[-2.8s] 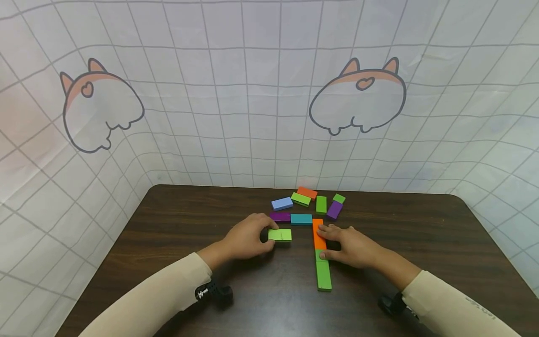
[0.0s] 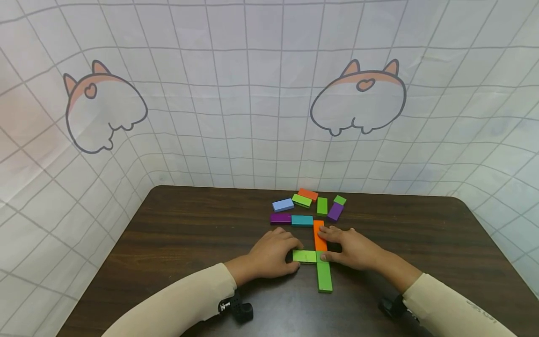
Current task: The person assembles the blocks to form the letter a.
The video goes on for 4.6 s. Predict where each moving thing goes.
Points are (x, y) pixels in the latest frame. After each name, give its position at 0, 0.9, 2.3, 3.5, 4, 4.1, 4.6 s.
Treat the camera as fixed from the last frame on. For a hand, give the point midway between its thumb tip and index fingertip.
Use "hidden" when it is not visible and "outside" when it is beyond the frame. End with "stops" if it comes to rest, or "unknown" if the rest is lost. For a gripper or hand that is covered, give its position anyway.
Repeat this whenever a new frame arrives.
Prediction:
light blue block: (283, 205) (283, 205) (272, 205) (258, 204) (255, 207) stops
left hand: (299, 252) (283, 215) (269, 208) (254, 206) stops

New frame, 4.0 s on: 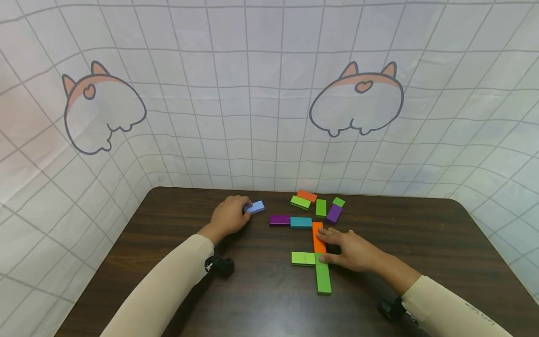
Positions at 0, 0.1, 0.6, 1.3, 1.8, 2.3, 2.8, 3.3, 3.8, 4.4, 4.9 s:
light blue block: (254, 208) (254, 208) (255, 209) (268, 225) (274, 240) (278, 254) stops
left hand: (251, 207) (250, 207) (251, 209) (262, 224) (269, 239) (273, 251) (274, 254) (275, 254) (279, 243) (286, 220) (288, 211)

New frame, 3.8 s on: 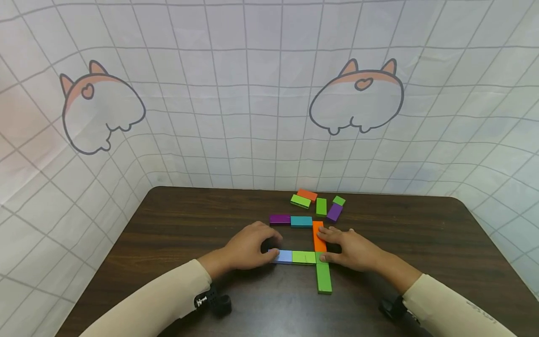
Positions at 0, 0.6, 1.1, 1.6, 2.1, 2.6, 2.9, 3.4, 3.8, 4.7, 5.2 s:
lime green block: (301, 201) (301, 201) (301, 201) (301, 201) (301, 201) (293, 200) (283, 200) (272, 203) (262, 206) (252, 214) (250, 215)
left hand: (279, 242) (286, 219) (288, 210) (293, 207) (295, 209) (286, 208) (277, 209) (265, 211) (257, 212) (251, 218) (251, 216)

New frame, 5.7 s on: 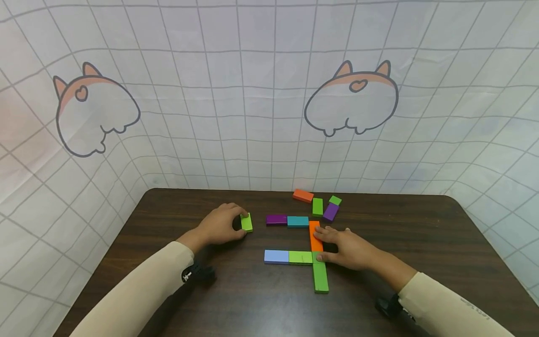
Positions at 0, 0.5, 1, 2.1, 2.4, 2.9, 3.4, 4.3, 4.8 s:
lime green block: (247, 222) (250, 233) (254, 250) (258, 271) stops
left hand: (248, 221) (250, 233) (253, 248) (258, 268) (258, 268) (262, 259) (268, 224) (290, 207) (296, 205)

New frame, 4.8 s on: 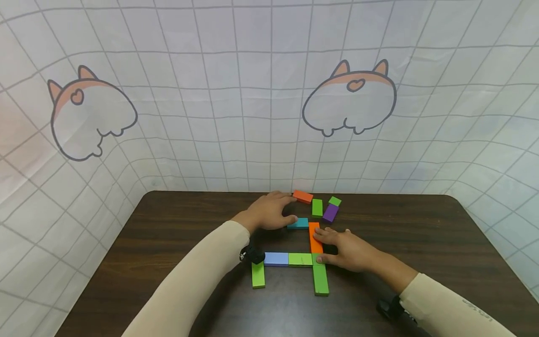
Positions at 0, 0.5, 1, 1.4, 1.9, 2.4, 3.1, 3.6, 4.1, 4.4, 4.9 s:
red-orange block: (302, 197) (303, 196) (304, 196) (298, 197) (286, 199) (274, 200) (258, 205) (257, 205) (250, 207) (249, 207) (248, 212)
left hand: (295, 206) (301, 206) (303, 206) (297, 207) (285, 208) (273, 210) (259, 213) (256, 215) (252, 214) (250, 207) (249, 211)

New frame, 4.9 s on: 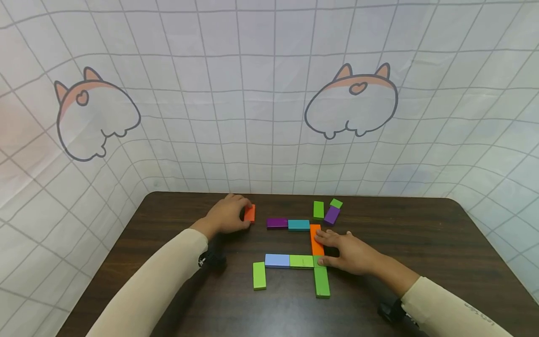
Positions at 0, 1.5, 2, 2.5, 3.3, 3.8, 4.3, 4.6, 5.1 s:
red-orange block: (250, 213) (268, 259) (267, 274) (266, 288) (265, 303) (266, 306) (270, 304) stops
left hand: (251, 212) (266, 258) (267, 273) (266, 287) (265, 303) (264, 303) (265, 300) stops

